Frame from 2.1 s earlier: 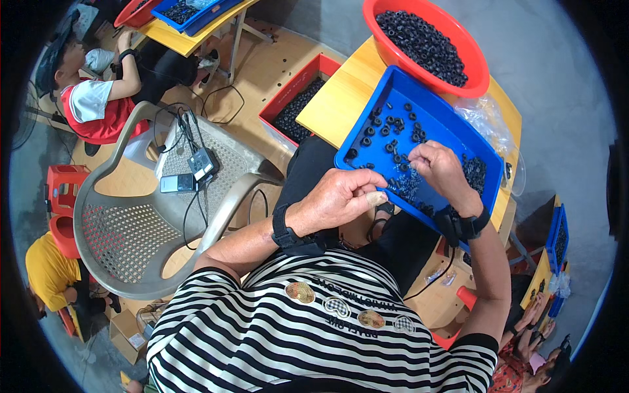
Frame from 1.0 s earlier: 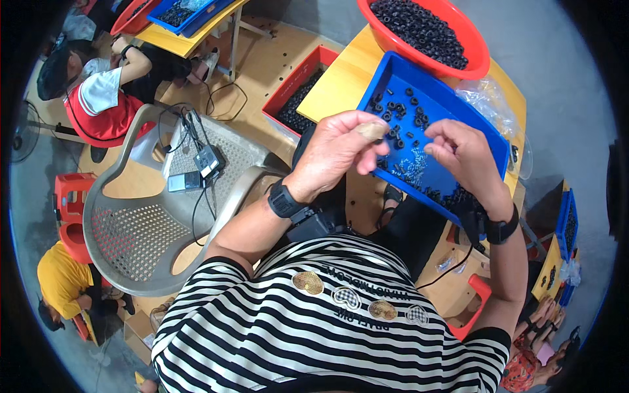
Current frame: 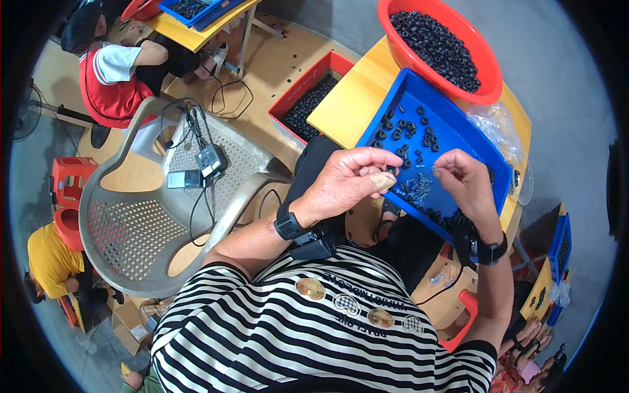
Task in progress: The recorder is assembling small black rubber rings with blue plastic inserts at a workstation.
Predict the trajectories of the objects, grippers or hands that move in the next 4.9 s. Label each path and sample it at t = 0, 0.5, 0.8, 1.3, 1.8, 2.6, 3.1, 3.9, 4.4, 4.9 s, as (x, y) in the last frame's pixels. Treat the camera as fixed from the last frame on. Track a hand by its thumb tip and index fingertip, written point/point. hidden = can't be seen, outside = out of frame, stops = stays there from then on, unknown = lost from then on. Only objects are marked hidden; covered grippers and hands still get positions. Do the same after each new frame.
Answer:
black rubber ring: (390, 171) (404, 184) (403, 182) (393, 170) (404, 185) (396, 193) (382, 178) (385, 178) (394, 180) (402, 191)
small black plug: (419, 159) (419, 159) (419, 159) (419, 159) (419, 159) (419, 159) (419, 159) (420, 160) (416, 178) (419, 195)
tiny blue plastic insert: (433, 169) (423, 184) (424, 184) (431, 189) (419, 189) hidden hidden hidden hidden hidden
left hand: (387, 180)/(398, 164) (403, 199)/(408, 176) (399, 197)/(406, 174) (378, 171)/(401, 156) (403, 195)/(411, 178) (393, 202)/(403, 183) (375, 190)/(385, 170) (379, 188)/(389, 170) (391, 193)/(399, 173) (394, 198)/(406, 181)
right hand: (436, 173)/(439, 170) (425, 189)/(430, 182) (425, 193)/(430, 183) (436, 193)/(440, 185) (424, 193)/(427, 184) (409, 200)/(404, 185) (445, 179)/(443, 169) (424, 163)/(420, 156) (419, 182)/(416, 168) (421, 194)/(419, 176)

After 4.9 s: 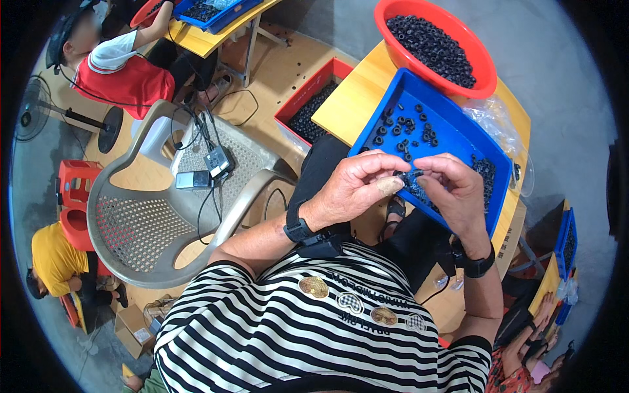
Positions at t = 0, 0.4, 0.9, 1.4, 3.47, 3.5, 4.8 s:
black rubber ring: (403, 179) (400, 176) (397, 174) (395, 171) (389, 174) (389, 174) (403, 185)
small black plug: (416, 174) (413, 176) (395, 173) (385, 173) hidden hidden hidden
left hand: (396, 186)/(406, 170) (397, 188)/(403, 168) (395, 185)/(401, 167) (390, 174)/(400, 165) (381, 181)/(394, 164) (382, 182)/(394, 165) (399, 179)/(401, 192)
right hand: (421, 181)/(418, 163) (419, 180)/(419, 161) (411, 179)/(410, 165) (409, 178)/(407, 164) (393, 192)/(402, 181) (392, 191)/(402, 181) (411, 189)/(418, 185)

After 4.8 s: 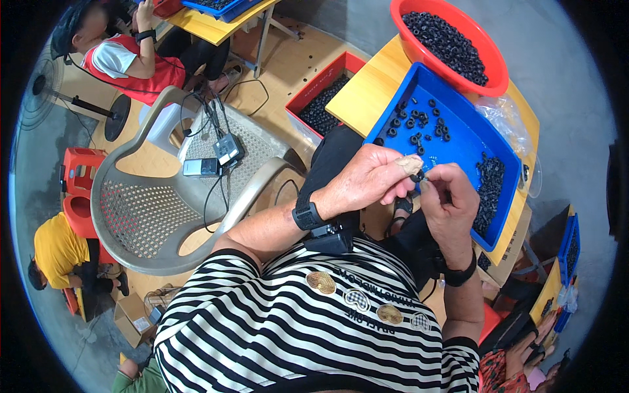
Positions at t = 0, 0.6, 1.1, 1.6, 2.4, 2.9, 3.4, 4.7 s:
black rubber ring: (417, 176) (416, 173) (416, 157) (418, 165) (414, 160) (411, 151) (414, 164) (415, 161)
left hand: (413, 170)/(414, 184) (417, 182)/(420, 169) (412, 155)/(425, 157) (410, 164)/(418, 161) (414, 170)/(421, 157) (408, 160)/(417, 145) (413, 175)/(422, 156) (415, 174)/(423, 155)
right hand: (425, 181)/(432, 177) (426, 175)/(427, 175) (423, 165)/(422, 164) (423, 166)/(426, 166) (428, 160)/(422, 163) (441, 161)/(440, 161) (426, 170)/(430, 167) (451, 185)/(451, 172)

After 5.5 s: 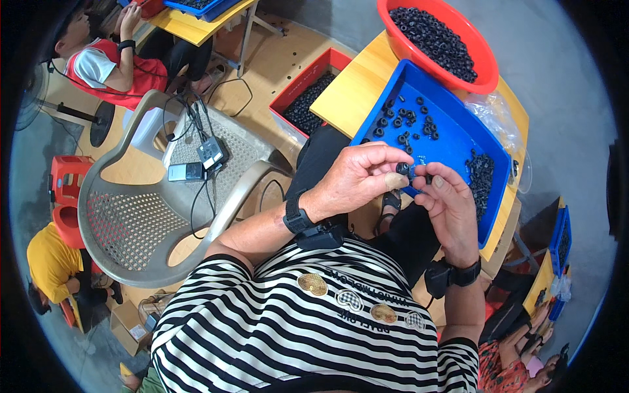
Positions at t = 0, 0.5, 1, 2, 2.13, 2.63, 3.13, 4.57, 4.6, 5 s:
small black plug: (429, 179) (426, 175) (426, 172) (417, 182) (417, 180) (410, 184) hidden hidden hidden hidden
left hand: (401, 184)/(411, 164) (401, 188)/(411, 168) (402, 187)/(410, 168) (404, 191)/(414, 173) (402, 190)/(413, 174) (396, 183)/(410, 169) (397, 183)/(407, 168) (403, 164)/(411, 171) (404, 165)/(412, 172) (407, 181)/(414, 183)
right hand: (441, 175)/(429, 165) (433, 177)/(428, 163) (426, 178)/(430, 161) (422, 182)/(421, 172) (423, 180)/(423, 169) (417, 180)/(412, 171) (415, 175)/(418, 167) (400, 181)/(413, 152) (400, 180)/(413, 152) (401, 178)/(420, 153)

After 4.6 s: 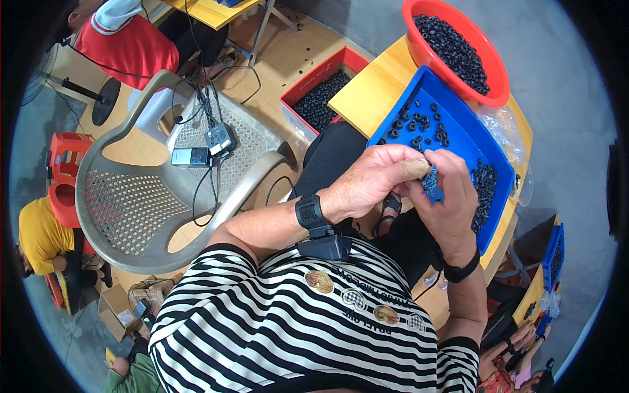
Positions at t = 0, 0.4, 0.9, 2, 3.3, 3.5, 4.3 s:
black rubber ring: hidden (428, 169) (432, 172) (443, 172) hidden hidden hidden
left hand: (420, 165)/(427, 172) (422, 180)/(427, 183) (430, 186)/(437, 176) (441, 183)/(443, 180) (410, 181)/(414, 176) (408, 181)/(411, 178) (405, 177)/(408, 174)
right hand: (414, 179)/(431, 153) (416, 178)/(437, 155) (416, 182)/(442, 159) (434, 175)/(450, 163) (482, 178)/(484, 169) (452, 167)/(452, 149) (454, 149)/(450, 145)

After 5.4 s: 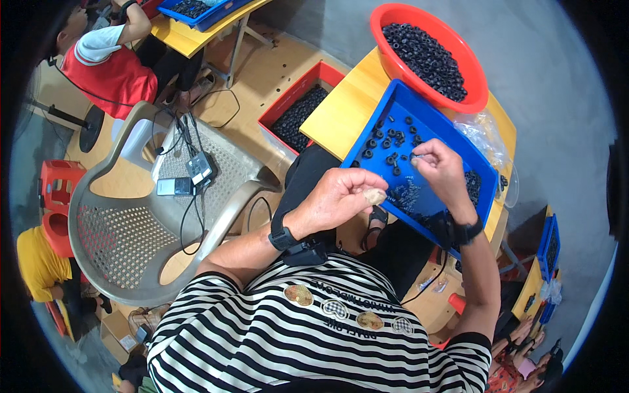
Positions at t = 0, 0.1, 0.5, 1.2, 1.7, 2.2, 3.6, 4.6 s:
black rubber ring: (414, 157) (416, 164) (402, 199) (396, 215) (401, 235) (403, 232) (398, 235) (402, 239)
left hand: (378, 194)/(384, 189) (383, 187)/(392, 184) (394, 198)/(405, 199) (391, 225)/(400, 208) (398, 246)/(406, 228) (393, 239)/(405, 226) (392, 244)/(397, 234) (388, 245)/(397, 231)
right hand: (416, 163)/(418, 156) (417, 170)/(422, 162) (406, 207)/(409, 199) (432, 228)/(437, 219) (405, 241)/(410, 233) (406, 240)/(410, 225) (414, 244)/(419, 244) (394, 245)/(407, 230)

